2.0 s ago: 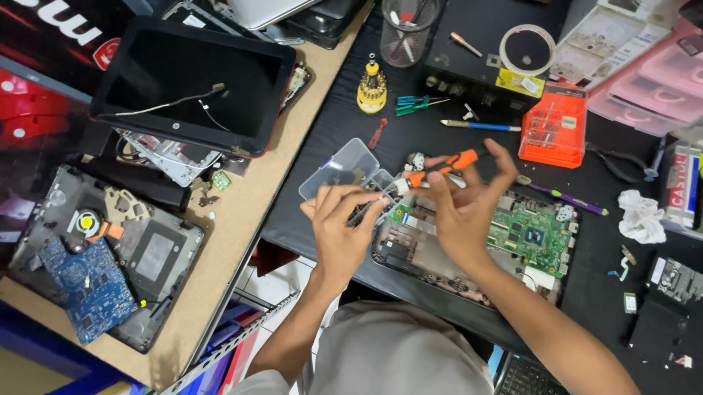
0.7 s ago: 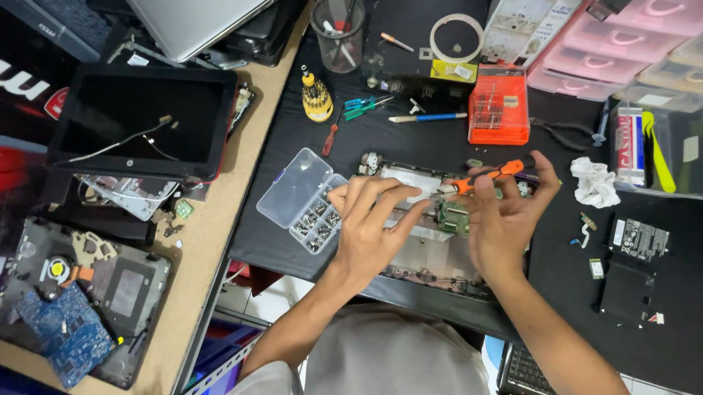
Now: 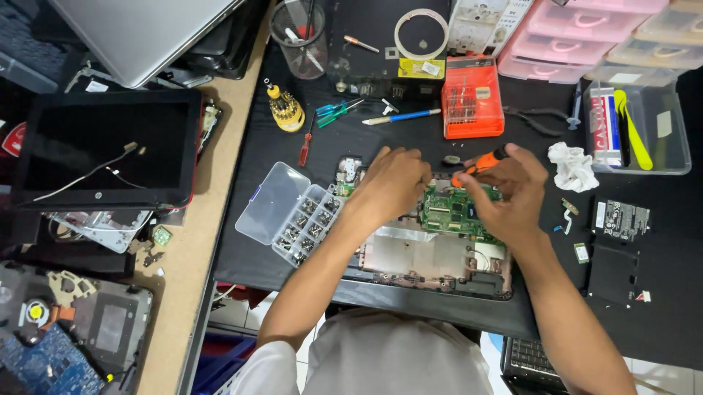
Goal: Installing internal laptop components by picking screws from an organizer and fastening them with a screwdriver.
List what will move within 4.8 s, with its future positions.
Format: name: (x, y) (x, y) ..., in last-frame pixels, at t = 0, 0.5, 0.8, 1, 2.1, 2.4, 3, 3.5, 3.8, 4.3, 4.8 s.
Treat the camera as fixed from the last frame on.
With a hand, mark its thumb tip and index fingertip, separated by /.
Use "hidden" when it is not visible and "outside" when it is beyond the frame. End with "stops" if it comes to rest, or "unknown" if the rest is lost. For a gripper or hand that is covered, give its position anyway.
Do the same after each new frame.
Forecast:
orange and black screwdriver: (477, 167) (456, 164) (448, 169) (449, 169) (441, 174) (453, 165) (479, 152) (479, 159) (473, 165) (455, 171) (451, 174)
left hand: (419, 183)/(420, 184) (416, 181)/(420, 183) (415, 182)/(418, 186) (415, 183)/(416, 185) (417, 183)/(416, 186) (417, 184)/(415, 187) (415, 184)/(422, 179) (435, 184)/(434, 184) (339, 216)/(344, 217) (296, 249)/(268, 210) (305, 255)/(275, 220)
right hand: (464, 175)/(513, 139) (444, 174)/(480, 140) (440, 182)/(468, 151) (445, 183)/(470, 154) (427, 184)/(436, 165) (428, 187)/(423, 171) (467, 154)/(504, 126) (472, 152)/(502, 135) (464, 159)/(497, 141) (445, 165)/(478, 149) (439, 169)/(474, 151)

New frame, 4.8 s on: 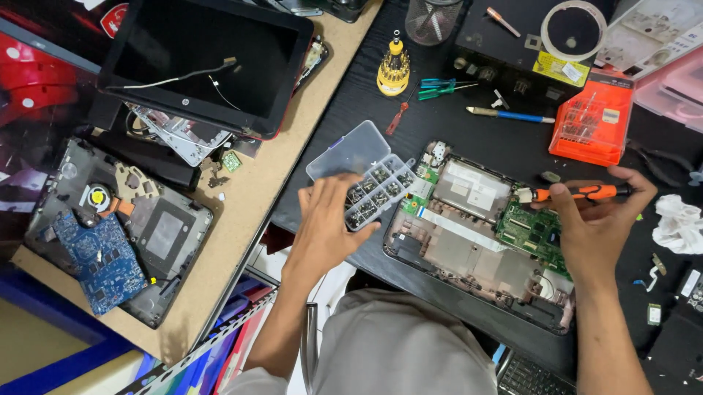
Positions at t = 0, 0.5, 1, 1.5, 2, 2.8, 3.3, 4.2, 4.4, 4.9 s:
orange and black screwdriver: (569, 193) (569, 196) (600, 198) (677, 207) (597, 206) (584, 209) (590, 212) (599, 215) (634, 193) (590, 213)
clear plastic screw organizer box: (364, 178) (359, 174) (377, 167) (510, 176) (523, 174) (512, 178) (508, 179) (507, 205) (506, 208) (512, 212)
left hand: (379, 227)/(363, 182) (326, 187)/(325, 185) (334, 161)/(346, 166) (490, 133)/(490, 147) (516, 126)/(516, 144) (500, 132)/(502, 150) (498, 133)/(501, 150) (520, 158)/(522, 159) (515, 173)/(528, 149) (528, 214)/(522, 210)
right hand: (557, 184)/(611, 176) (555, 189)/(609, 180) (594, 192)/(630, 185) (648, 184)/(684, 200) (554, 211)/(553, 184) (528, 214)/(544, 186) (522, 217)/(544, 185) (559, 204)/(563, 213) (571, 203)/(583, 178) (569, 227)/(537, 224)

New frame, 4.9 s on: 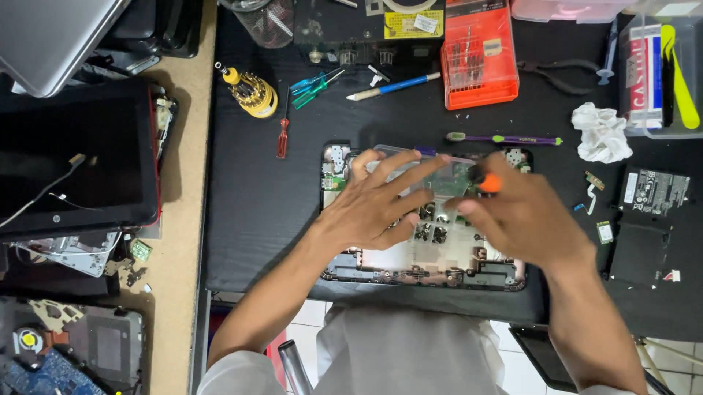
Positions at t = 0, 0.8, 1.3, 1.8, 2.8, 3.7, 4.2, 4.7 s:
orange and black screwdriver: (487, 181) (449, 190) (472, 180) (463, 182) (498, 167) (489, 180) (488, 180) (484, 178)
left hand: (419, 213)/(422, 201) (401, 190)/(420, 190) (399, 192)/(419, 194) (399, 193)/(417, 195) (405, 198)/(424, 213) (395, 200)/(422, 214) (403, 207)/(419, 221) (396, 201)/(419, 212)
right hand: (465, 209)/(447, 204) (433, 208)/(452, 221) (453, 193)/(465, 217) (443, 200)/(454, 216) (480, 179)/(453, 186) (475, 198)/(449, 197) (474, 194)/(451, 197) (471, 194)/(447, 196)

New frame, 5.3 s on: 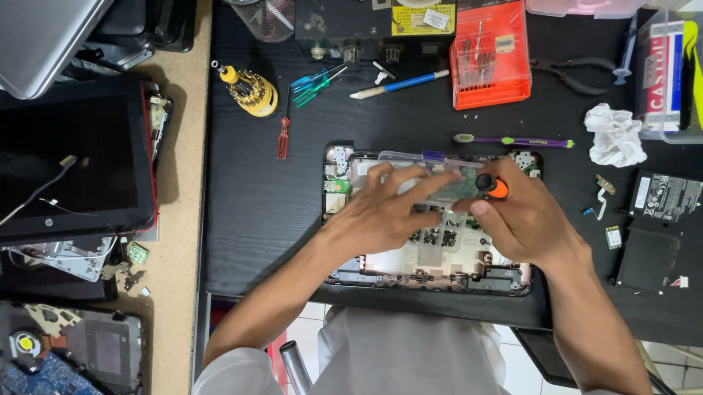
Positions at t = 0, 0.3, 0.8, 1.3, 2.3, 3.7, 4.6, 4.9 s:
orange and black screwdriver: (494, 187) (493, 187) (492, 189) (493, 190) (425, 216) (434, 209) (427, 200) (429, 200)
clear plastic screw organizer box: (434, 202) (434, 202) (435, 202) (434, 204) (413, 199) stops
left hand: (401, 208)/(424, 223) (414, 208)/(431, 223) (411, 205)/(432, 220) (407, 203)/(429, 215) (379, 208)/(371, 217) stops
right hand: (481, 206)/(455, 201) (478, 200)/(460, 212) (473, 203)/(467, 218) (476, 203)/(468, 218) (412, 236)/(428, 233) (420, 237)/(407, 217) (414, 233)/(404, 211) (418, 229)/(402, 208)

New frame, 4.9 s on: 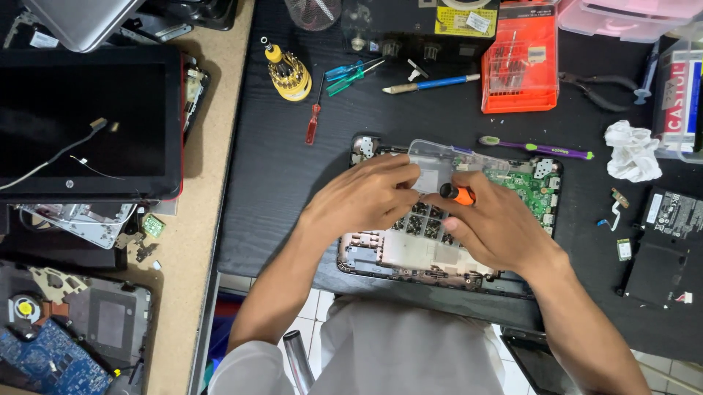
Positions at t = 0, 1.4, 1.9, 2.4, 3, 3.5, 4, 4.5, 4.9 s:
orange and black screwdriver: (459, 194) (476, 196) (525, 185) (448, 195) (446, 197) (449, 191) (461, 184) (478, 172) (482, 173)
left hand: (405, 195)/(404, 205) (407, 201)/(415, 213) (408, 196)/(418, 204) (400, 193)/(405, 201) (397, 194)/(402, 204) (397, 194)/(408, 204) (402, 206)/(414, 208) (427, 216)/(416, 205) (427, 211)/(412, 208)
right hand: (448, 220)/(429, 201) (468, 223)/(438, 201) (489, 195)/(477, 189) (435, 207)/(473, 180) (429, 208)/(464, 184) (430, 203)/(468, 177) (447, 180)/(492, 166) (463, 168)/(517, 150) (468, 165)/(525, 146)

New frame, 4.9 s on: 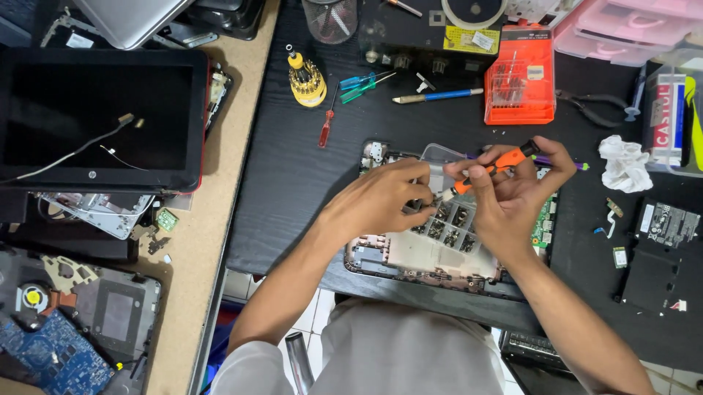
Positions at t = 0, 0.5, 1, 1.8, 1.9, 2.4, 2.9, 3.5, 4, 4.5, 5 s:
orange and black screwdriver: (488, 171) (492, 171) (499, 170) (506, 171) (507, 171) (512, 174) (507, 184) (507, 182) (517, 177) (523, 174) (524, 173)
left hand: (434, 209)/(419, 207) (437, 215)/(421, 205) (444, 203)/(426, 201) (435, 197)/(434, 204) (437, 197)/(434, 203) (442, 200)/(434, 203) (438, 202)/(426, 207) (441, 203)/(431, 205) (448, 204)/(446, 198) (454, 209)/(449, 196) (451, 206)/(446, 200)
right hand: (475, 164)/(528, 146) (480, 162)/(531, 146) (489, 160)/(538, 143) (502, 159)/(548, 142) (504, 159)/(550, 143) (502, 164)/(559, 151) (493, 176)/(551, 170) (498, 172)/(554, 167) (508, 165)/(564, 156) (516, 163)/(573, 154) (515, 162)/(571, 153)

